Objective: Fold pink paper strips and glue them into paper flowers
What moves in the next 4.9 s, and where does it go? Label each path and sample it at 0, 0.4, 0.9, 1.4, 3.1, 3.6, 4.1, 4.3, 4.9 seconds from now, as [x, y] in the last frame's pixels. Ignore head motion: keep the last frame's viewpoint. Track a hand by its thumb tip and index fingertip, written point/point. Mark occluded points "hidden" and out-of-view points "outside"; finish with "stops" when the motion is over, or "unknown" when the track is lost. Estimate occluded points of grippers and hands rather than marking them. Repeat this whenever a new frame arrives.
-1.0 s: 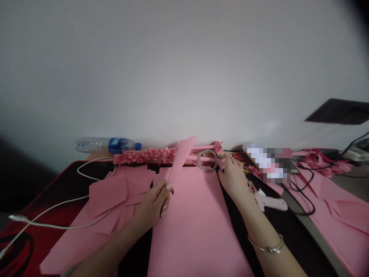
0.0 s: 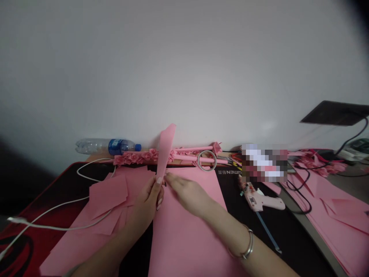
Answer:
folded pink paper strip: [164, 152] [145, 147] [166, 156] [169, 157] [160, 154] [180, 164] [178, 162] [176, 162] [174, 161]
red and yellow scissors: [235, 163] [235, 163] [235, 163] [235, 163] [217, 160] [180, 187] [180, 183] [178, 181] [178, 179]
smartphone: [261, 162] [261, 162] [261, 162] [261, 162] [261, 162] [261, 162] [250, 160] stops
left hand: [162, 178]/[162, 190] [149, 175]/[151, 192] [164, 177]/[165, 188] [165, 178]/[166, 190] [167, 182]/[165, 187] [175, 196]/[175, 194] [175, 195]/[174, 192] stops
right hand: [177, 189]/[163, 176] [154, 196]/[147, 183] [232, 156]/[226, 153] [222, 160]/[221, 156] [231, 147]/[238, 143] [192, 161]/[187, 161] [245, 165]/[250, 154] [246, 164]/[252, 152] [248, 163]/[256, 152]

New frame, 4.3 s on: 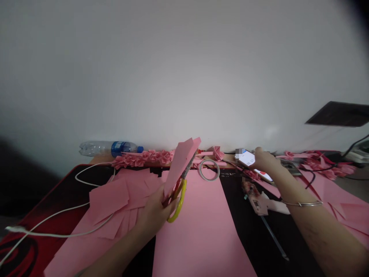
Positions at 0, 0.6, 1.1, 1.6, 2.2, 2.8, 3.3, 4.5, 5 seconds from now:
folded pink paper strip: [179, 165] [177, 164] [175, 163] [177, 163] [185, 174] [194, 186] [185, 206] [183, 164] [172, 152]
red and yellow scissors: [182, 185] [181, 182] [180, 182] [176, 194] [209, 187] [217, 186] [209, 194] [209, 197] [204, 201]
smartphone: [254, 163] [257, 162] [267, 158] [272, 165] stops
small red ring: hidden hidden hidden hidden hidden hidden hidden [196, 169] [185, 175]
left hand: [178, 198]/[177, 194] [178, 198]/[176, 193] [179, 198]/[175, 196] [182, 202]/[178, 198] [178, 197]/[176, 204] [182, 198]/[175, 217] [189, 210]/[184, 220] [188, 169]/[182, 177] [181, 162]/[174, 165]
right hand: [250, 167]/[256, 155] [253, 165]/[261, 154] [257, 158]/[265, 153] [179, 201]/[182, 202] [193, 187]/[194, 190] [203, 188]/[205, 187] [189, 199]/[194, 200] [202, 208]/[213, 203] [202, 217]/[206, 196]

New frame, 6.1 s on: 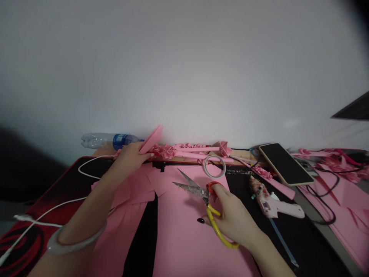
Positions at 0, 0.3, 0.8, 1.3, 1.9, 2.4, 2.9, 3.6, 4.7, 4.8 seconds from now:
folded pink paper strip: [149, 142] [151, 139] [186, 160] [189, 169] [186, 170] [185, 170] [189, 179] [185, 173] stops
red and yellow scissors: [207, 199] [207, 198] [212, 201] [213, 202] [214, 205] [216, 205] [214, 206] [216, 198] [213, 204] [212, 205]
left hand: [156, 154]/[153, 153] [156, 146]/[147, 152] [183, 166]/[174, 181] [189, 174]/[183, 188] [191, 174]/[183, 189] [190, 173]/[180, 185] [194, 181]/[183, 194] [189, 175]/[180, 186] [195, 180]/[189, 196] [195, 180]/[190, 198]
right hand: [208, 212]/[209, 196] [205, 212]/[209, 197] [203, 215]/[212, 202] [200, 216]/[216, 208] [200, 213]/[217, 212] [200, 213]/[221, 216] [202, 219]/[211, 212] [204, 209]/[215, 209] [198, 213]/[216, 212] [198, 212]/[217, 213]

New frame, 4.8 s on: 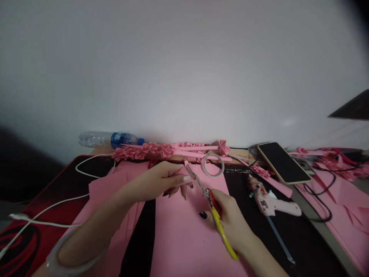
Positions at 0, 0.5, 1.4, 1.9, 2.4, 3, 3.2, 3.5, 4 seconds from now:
folded pink paper strip: [182, 173] [183, 175] [186, 177] [179, 165] [171, 164] [199, 204] [200, 197] [180, 187] [167, 169]
red and yellow scissors: [210, 202] [210, 202] [222, 195] [215, 190] [189, 200] [195, 211] [195, 211] [195, 211] [194, 202]
left hand: [193, 178]/[188, 196] [194, 181]/[188, 201] [194, 180]/[187, 200] [185, 172]/[191, 156] [184, 161]/[189, 165] [207, 206]/[187, 217] [200, 202]/[190, 219] [185, 186]/[188, 204] [171, 172]/[179, 175]
right hand: [196, 210]/[215, 211] [197, 214]/[214, 210] [207, 197]/[221, 203] [214, 193]/[219, 200] [199, 208]/[195, 194] [207, 198]/[209, 209] [216, 191]/[216, 202] [214, 192]/[214, 193] [208, 205]/[208, 199]

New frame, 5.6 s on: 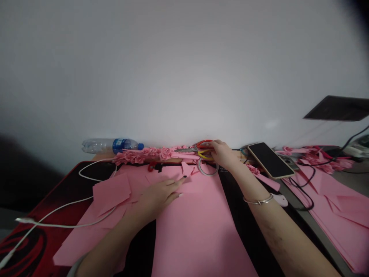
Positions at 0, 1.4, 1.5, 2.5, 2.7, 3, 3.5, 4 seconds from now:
folded pink paper strip: [176, 185] [180, 178] [179, 177] [184, 183] stops
pink hot glue gun: [276, 199] [258, 178] [255, 175] [218, 176] stops
left hand: [180, 192]/[187, 178] [178, 185]/[183, 174] [179, 184]/[183, 175] [188, 186]/[185, 192] stops
right hand: [212, 151]/[205, 145] [254, 188]/[252, 186] [251, 186]/[250, 190] [215, 188]/[220, 194] [214, 187]/[222, 195] [213, 186]/[215, 189] [216, 193]/[212, 187] [217, 193]/[214, 189]

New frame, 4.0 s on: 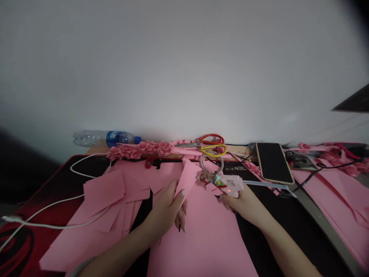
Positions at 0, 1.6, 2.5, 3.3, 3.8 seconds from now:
pink hot glue gun: [226, 183] [222, 188] [219, 194] [221, 191] [228, 184]
left hand: [188, 190]/[185, 195] [177, 189]/[181, 176] [173, 194]/[181, 177] stops
right hand: [222, 197]/[218, 192] [216, 194]/[217, 197] [218, 197]/[223, 202] [220, 193]/[222, 200] [225, 187]/[229, 195]

